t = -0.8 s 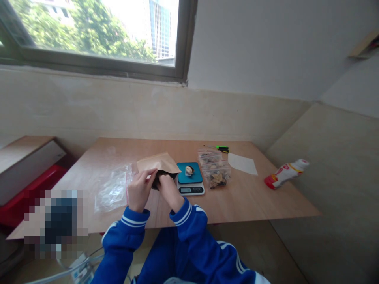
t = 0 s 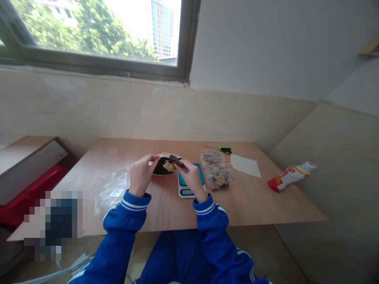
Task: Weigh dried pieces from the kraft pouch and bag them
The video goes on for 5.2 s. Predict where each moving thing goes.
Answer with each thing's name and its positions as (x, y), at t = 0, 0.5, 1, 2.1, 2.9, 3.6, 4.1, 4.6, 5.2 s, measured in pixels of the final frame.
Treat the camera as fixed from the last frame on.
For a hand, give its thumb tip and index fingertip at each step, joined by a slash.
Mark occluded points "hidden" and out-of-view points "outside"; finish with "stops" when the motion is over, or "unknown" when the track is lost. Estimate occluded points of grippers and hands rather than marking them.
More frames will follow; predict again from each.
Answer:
kraft paper pouch: (163, 164) (160, 155) (156, 152) (154, 151) (155, 153) (158, 153) (160, 156) (162, 156) (156, 161)
dark brown dried pieces: (175, 160) (201, 157) (199, 169) stops
curved brown dried peel: hidden (154, 170) (154, 170) (154, 170) (154, 170) (154, 178) (182, 171) stops
small tan dried piece: hidden hidden (172, 160) hidden (197, 176) stops
left hand: (159, 158)/(158, 159) (156, 146)/(155, 147) (150, 142)/(148, 144) (147, 144)/(146, 145) (147, 145)/(146, 146) (152, 147)/(151, 149) (154, 150)/(153, 151) (155, 155)/(154, 155) (156, 170)/(155, 169)
right hand: (176, 165)/(173, 164) (199, 159)/(196, 158) (200, 171)/(198, 170) (157, 162)/(159, 157) (195, 176)/(195, 177) (155, 177)/(154, 178) (184, 170)/(179, 172) (182, 196)/(169, 196) (166, 211)/(151, 207)

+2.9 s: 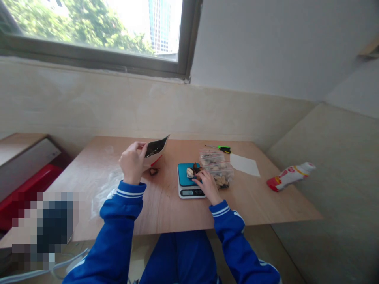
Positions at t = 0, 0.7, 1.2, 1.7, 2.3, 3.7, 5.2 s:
kraft paper pouch: (154, 153) (157, 153) (160, 156) (161, 157) (155, 162) (152, 162) (152, 162)
small clear zip bag: hidden hidden hidden hidden hidden (117, 186) (170, 171)
curved brown dried peel: (153, 171) (153, 179) (182, 171) stops
left hand: (146, 145)/(145, 146) (152, 147)/(150, 149) (154, 150)/(152, 151) (154, 155)/(153, 155) (156, 171)/(154, 170) (125, 193)/(124, 194) (168, 178)/(170, 169)
right hand: (195, 176)/(194, 177) (154, 178)/(153, 179) (184, 170)/(178, 172) (182, 198)/(169, 197) (166, 213)/(150, 209) (177, 211)/(166, 212) (193, 184)/(194, 166)

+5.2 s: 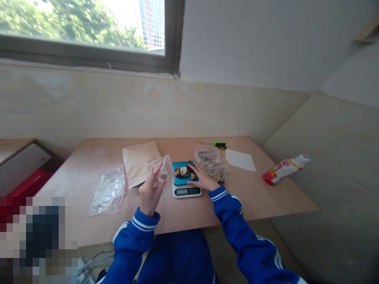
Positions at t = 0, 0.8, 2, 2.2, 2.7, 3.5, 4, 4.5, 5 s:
small clear zip bag: (162, 171) (164, 174) (162, 178) (164, 177) (167, 180) (163, 189) (180, 180) (176, 182) (177, 189)
white and dark dried pieces: (184, 170) (184, 170) (187, 172) (191, 166) (167, 179) (166, 192) (177, 182) (167, 184) (169, 189)
dark brown dried pieces: (191, 165) (187, 160) (163, 184) (164, 184) (167, 185) (171, 188) (184, 177) (177, 184) (181, 189)
curved brown dried peel: (177, 172) (177, 172) (181, 169) (184, 162) hidden hidden hidden hidden hidden
left hand: (159, 178)/(162, 169) (160, 176)/(158, 183) (156, 179)/(154, 186) (158, 178)/(156, 185) (160, 179)/(158, 186) (160, 175)/(162, 179) (167, 182)/(168, 176) (151, 175)/(155, 175) (154, 177)/(157, 178)
right hand: (188, 182)/(189, 164) (190, 162)/(185, 158) (181, 172)/(180, 168) (183, 165)/(182, 161) (163, 183)/(162, 171) (179, 175)/(177, 174) (193, 168)/(191, 168) (198, 169)/(197, 165) (204, 173)/(198, 177)

